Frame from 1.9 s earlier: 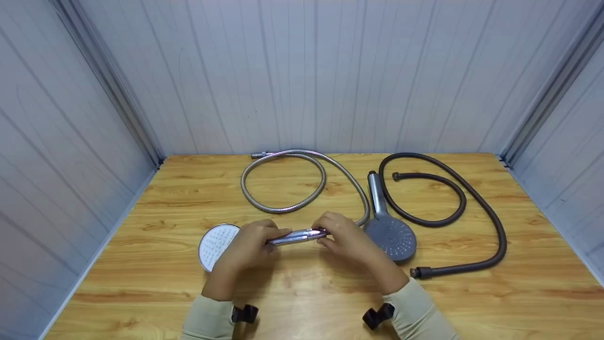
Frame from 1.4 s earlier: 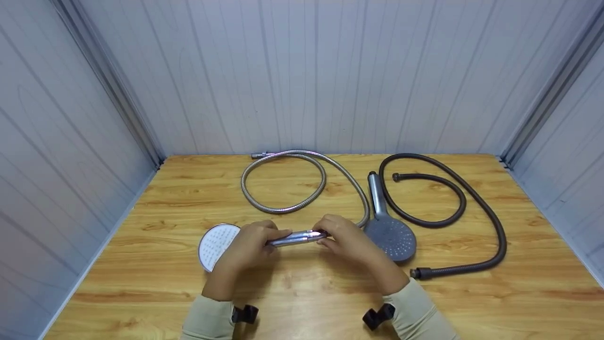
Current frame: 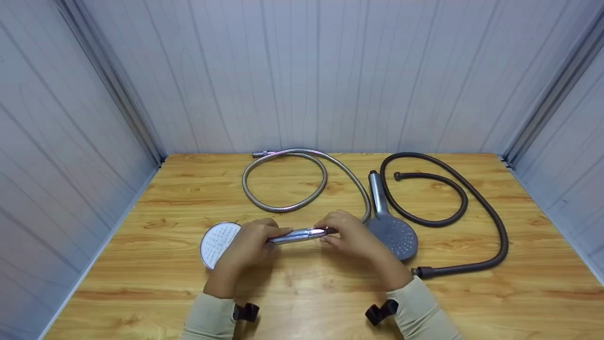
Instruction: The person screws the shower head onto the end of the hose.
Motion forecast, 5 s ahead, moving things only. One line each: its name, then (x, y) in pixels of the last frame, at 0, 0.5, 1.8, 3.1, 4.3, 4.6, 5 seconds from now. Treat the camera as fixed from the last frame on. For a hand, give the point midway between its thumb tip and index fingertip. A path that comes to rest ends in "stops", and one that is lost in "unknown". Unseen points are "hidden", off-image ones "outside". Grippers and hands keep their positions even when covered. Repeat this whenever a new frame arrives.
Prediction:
chrome shower head with white face: (220, 243) (217, 241) (218, 239) (219, 227) (221, 218) stops
left hand: (279, 234) (276, 232) (277, 231) (273, 224) (270, 219) stops
right hand: (315, 232) (322, 228) (322, 229) (316, 224) (315, 216) stops

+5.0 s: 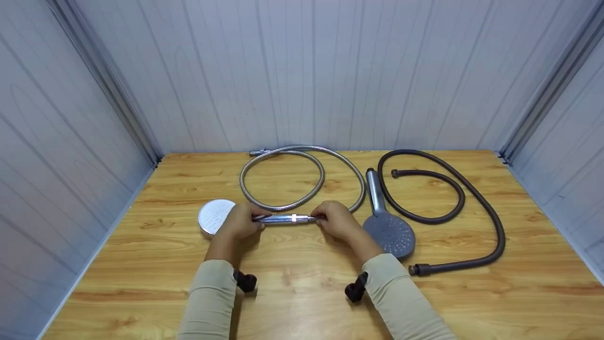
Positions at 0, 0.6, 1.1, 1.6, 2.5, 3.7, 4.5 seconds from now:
left hand: (264, 218) (265, 217) (267, 212) (275, 217) (280, 223) (298, 229) (320, 231)
right hand: (311, 217) (316, 217) (317, 218) (320, 219) (332, 221) (357, 227) (373, 232)

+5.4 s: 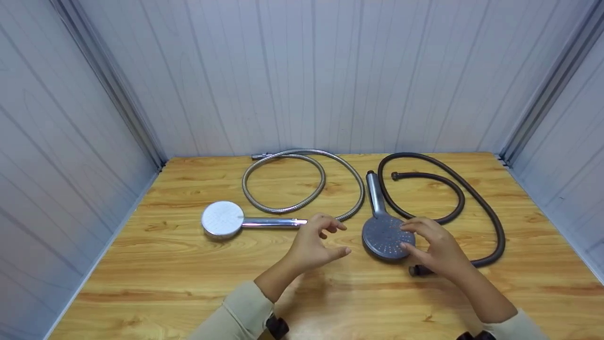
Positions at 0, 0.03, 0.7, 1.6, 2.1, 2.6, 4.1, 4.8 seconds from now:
dark gray shower head: (385, 226) (385, 226) (385, 226) (385, 226) (385, 226) (385, 226) (386, 229) (376, 235)
left hand: (345, 238) (346, 238) (357, 241) (364, 235) (370, 234) (376, 231) (368, 234) (356, 239)
right hand: (398, 238) (399, 238) (416, 243) (426, 251) (426, 256) (426, 259) (424, 262) (420, 267)

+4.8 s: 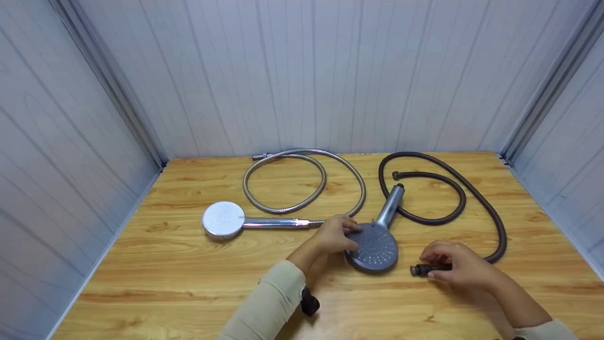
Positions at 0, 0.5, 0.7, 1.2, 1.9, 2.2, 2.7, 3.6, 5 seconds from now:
dark gray shower head: (377, 235) (371, 239) (369, 239) (370, 240) (373, 239) (374, 239) (373, 239) (352, 248) (344, 249)
left hand: (357, 239) (349, 240) (347, 240) (347, 237) (371, 227) (379, 229) (385, 239) (365, 241) (369, 233)
right hand: (421, 266) (419, 269) (418, 270) (415, 270) (413, 267) (412, 267) (410, 267) (407, 265) (414, 254)

